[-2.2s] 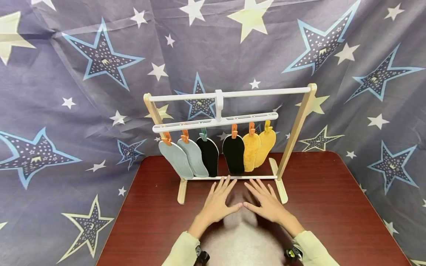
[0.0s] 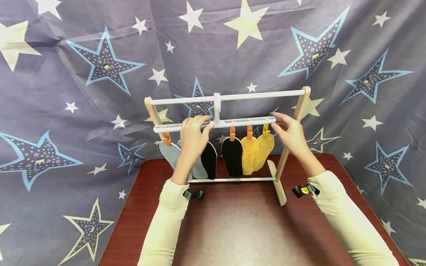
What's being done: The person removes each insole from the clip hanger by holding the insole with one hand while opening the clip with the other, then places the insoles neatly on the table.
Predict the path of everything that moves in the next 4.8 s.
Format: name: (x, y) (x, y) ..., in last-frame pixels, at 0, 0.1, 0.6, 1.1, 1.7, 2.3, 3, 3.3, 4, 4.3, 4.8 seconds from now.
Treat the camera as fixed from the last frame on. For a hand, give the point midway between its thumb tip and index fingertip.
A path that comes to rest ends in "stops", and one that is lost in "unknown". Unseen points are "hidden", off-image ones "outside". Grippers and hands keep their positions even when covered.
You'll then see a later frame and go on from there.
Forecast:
yellow insole: (264, 150) (264, 150) (264, 150) (264, 150) (264, 150) (264, 150) (264, 150) (264, 150) (271, 152) (271, 153) (275, 157)
left hand: (207, 121) (208, 121) (213, 123) (214, 122) (212, 122) (212, 122) (223, 121) (239, 128) (257, 138) (262, 135) (267, 133)
right hand: (266, 118) (267, 119) (274, 115) (276, 116) (274, 118) (276, 120) (275, 134) (274, 142) (273, 154) (271, 157) (274, 159)

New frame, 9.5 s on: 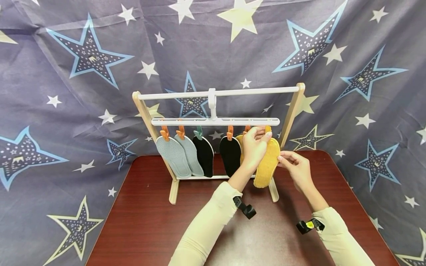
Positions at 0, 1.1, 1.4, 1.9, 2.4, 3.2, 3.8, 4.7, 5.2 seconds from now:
yellow insole: (268, 163) (269, 163) (269, 163) (270, 164) (270, 164) (271, 165) (272, 165) (285, 160) (295, 158)
right hand: (272, 156) (272, 156) (272, 156) (273, 156) (274, 156) (274, 157) (277, 157) (293, 152) (302, 149)

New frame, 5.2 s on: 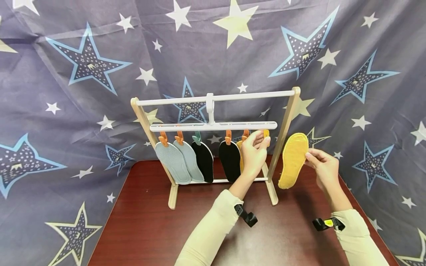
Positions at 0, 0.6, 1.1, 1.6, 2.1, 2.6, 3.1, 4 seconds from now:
yellow insole: (293, 160) (296, 165) (296, 172) (294, 176) (293, 179) (292, 185) (291, 191) (291, 196)
right hand: (299, 151) (299, 155) (299, 160) (294, 164) (294, 167) (292, 171) (289, 176) (288, 181)

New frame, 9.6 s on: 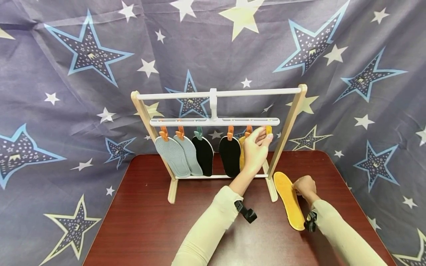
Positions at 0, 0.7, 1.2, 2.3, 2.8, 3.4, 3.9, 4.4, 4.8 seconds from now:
yellow insole: (242, 155) (242, 155) (242, 155) (242, 155) (242, 155) (242, 155) (258, 155) (258, 158) (260, 162)
left hand: (264, 131) (263, 131) (263, 131) (241, 129) (243, 128) (243, 124) stops
right hand: (288, 187) (289, 187) (288, 186) (275, 162) (263, 151) (255, 146) (252, 148) (253, 148) (255, 150)

